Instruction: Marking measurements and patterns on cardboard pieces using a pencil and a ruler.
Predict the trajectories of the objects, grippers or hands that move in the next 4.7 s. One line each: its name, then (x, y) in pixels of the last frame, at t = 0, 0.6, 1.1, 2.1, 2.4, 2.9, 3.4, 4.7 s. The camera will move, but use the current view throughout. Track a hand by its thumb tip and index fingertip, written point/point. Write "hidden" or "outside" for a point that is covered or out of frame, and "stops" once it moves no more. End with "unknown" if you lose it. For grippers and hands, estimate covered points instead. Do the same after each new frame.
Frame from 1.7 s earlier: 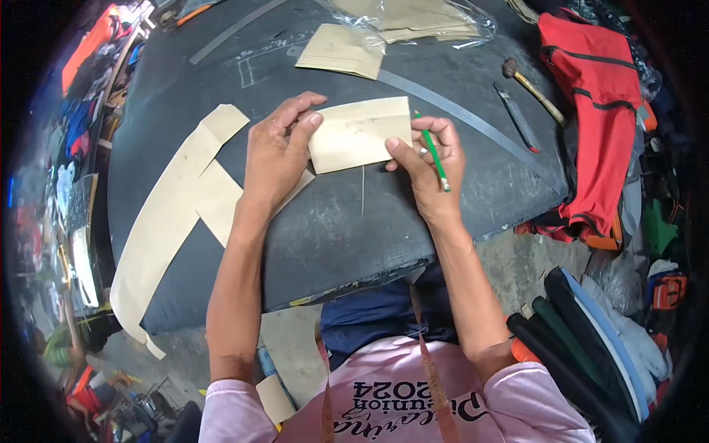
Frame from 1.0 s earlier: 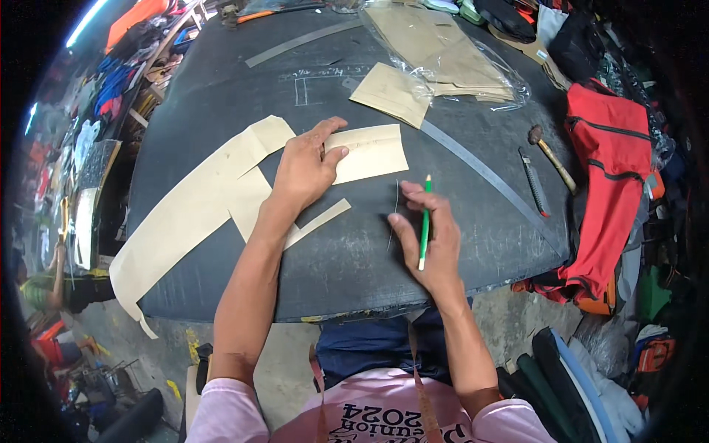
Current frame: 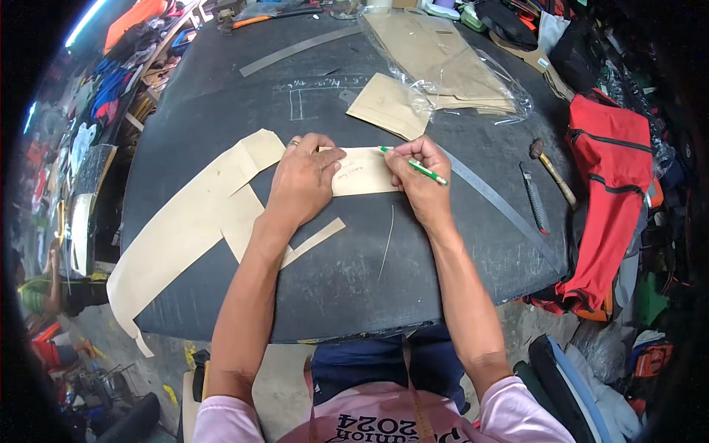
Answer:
green pencil: (414, 165) (412, 174) (415, 173) (405, 189) (381, 198) (377, 202) (372, 202) (394, 198)
right hand: (389, 154)/(394, 157) (385, 162)/(394, 168) (388, 158)/(396, 162) (375, 176)/(388, 183) (357, 187)/(370, 193) (360, 188)/(372, 192) (354, 190)/(367, 196) (366, 189)/(381, 196)

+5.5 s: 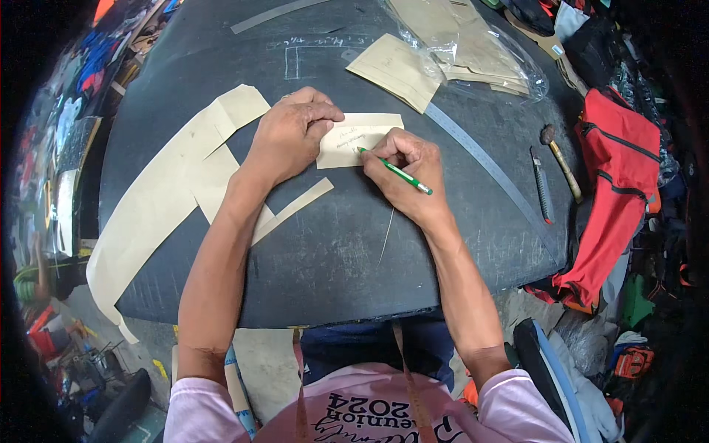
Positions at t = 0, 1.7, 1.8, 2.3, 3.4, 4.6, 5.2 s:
green pencil: (395, 169) (406, 168) (406, 167) (408, 167) (409, 165) stops
left hand: (327, 123)/(334, 116) (326, 124)/(335, 117) (327, 124)/(335, 118) (325, 125)/(334, 118) (309, 130)/(338, 123) (310, 129)/(337, 122) (314, 126)/(337, 119)
right hand: (370, 157)/(387, 166) (376, 151)/(392, 163) (377, 152)/(393, 164) (381, 152)/(398, 160) (383, 153)/(398, 162) (387, 152)/(402, 160) (389, 149)/(405, 158)

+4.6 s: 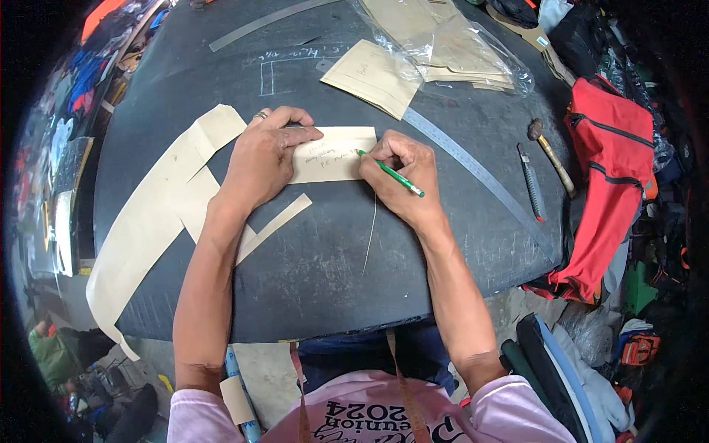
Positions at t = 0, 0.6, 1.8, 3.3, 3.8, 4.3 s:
green pencil: (391, 173) (393, 171) (381, 151) (410, 107) (341, 147) (403, 118)
small rectangular cardboard piece with handwriting: (332, 154) (333, 153) (338, 158) (363, 132) (373, 133) (360, 130)
stack of squarish cardboard pattern pieces: (372, 78) (372, 78) (372, 78) (375, 64) (297, 82) (300, 90)
left hand: (289, 143)/(316, 134) (293, 140)/(315, 131) (320, 148)/(316, 118) (343, 152)/(334, 121) (308, 108)/(286, 74) (279, 107)/(240, 60)
right hand: (367, 161)/(383, 169) (369, 158)/(385, 167) (338, 182)/(359, 137) (395, 96)/(400, 92) (313, 144)/(315, 130) (356, 153)/(389, 104)

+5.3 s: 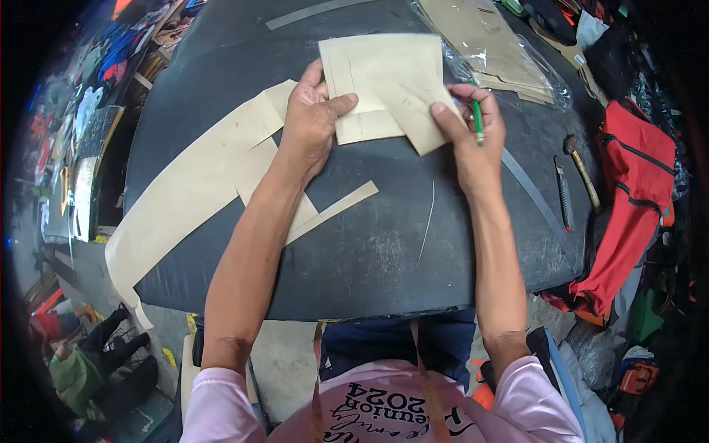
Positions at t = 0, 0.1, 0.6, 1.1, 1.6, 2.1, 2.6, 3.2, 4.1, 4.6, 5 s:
green pencil: (477, 115) (473, 114) (458, 132) (446, 135) (461, 128) (461, 134) (462, 135) (463, 131) (465, 124) (468, 124) (472, 125)
small rectangular cardboard piece with handwriting: (419, 111) (419, 113) (404, 109) (394, 103) (394, 111) stops
stack of squarish cardboard pattern pieces: (380, 84) (384, 87) (385, 82) (390, 91) (395, 99) (393, 105) (394, 106) (395, 109) stops
left hand: (358, 97)/(338, 54) (362, 98)/(351, 58) (372, 96)/(355, 67) (377, 98)/(360, 72) (371, 104)/(360, 76) (370, 103)/(359, 79) (372, 99)/(364, 81) (373, 108)/(365, 83) (377, 105)/(368, 79) (380, 108)/(365, 76) (385, 110)/(346, 51)
right hand: (438, 103)/(454, 89) (434, 105)/(457, 94) (423, 111)/(441, 116) (410, 114)/(428, 123) (416, 106)/(432, 91) (408, 113)/(417, 96) (408, 113)/(416, 96) (408, 114)/(417, 97) (410, 112)/(418, 93) (413, 114)/(419, 93) (417, 112)/(424, 89)

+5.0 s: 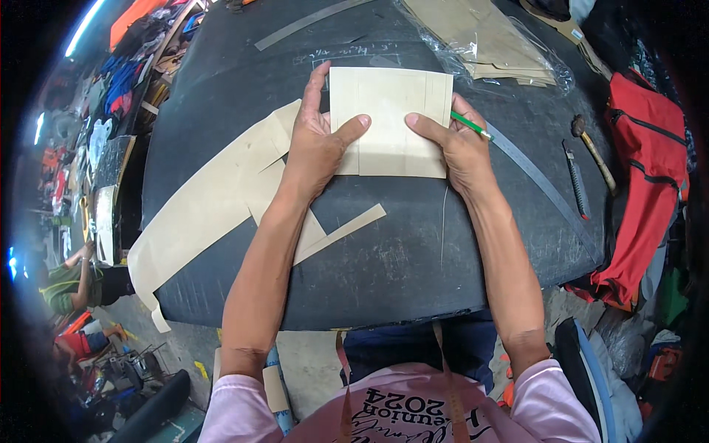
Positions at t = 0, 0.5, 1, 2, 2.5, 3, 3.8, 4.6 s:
left hand: (377, 121)/(333, 65) (367, 130)/(331, 65) (370, 129)/(358, 84) (370, 131)/(351, 76) (370, 129)/(361, 84) (378, 141)/(379, 112) (378, 136)/(362, 83) (379, 138)/(357, 79)
right hand: (409, 118)/(415, 93) (404, 127)/(408, 102) (402, 127)/(406, 102) (402, 130)/(405, 101) (401, 132)/(404, 102) (406, 126)/(412, 104) (422, 107)/(414, 101) (416, 112)/(414, 104)

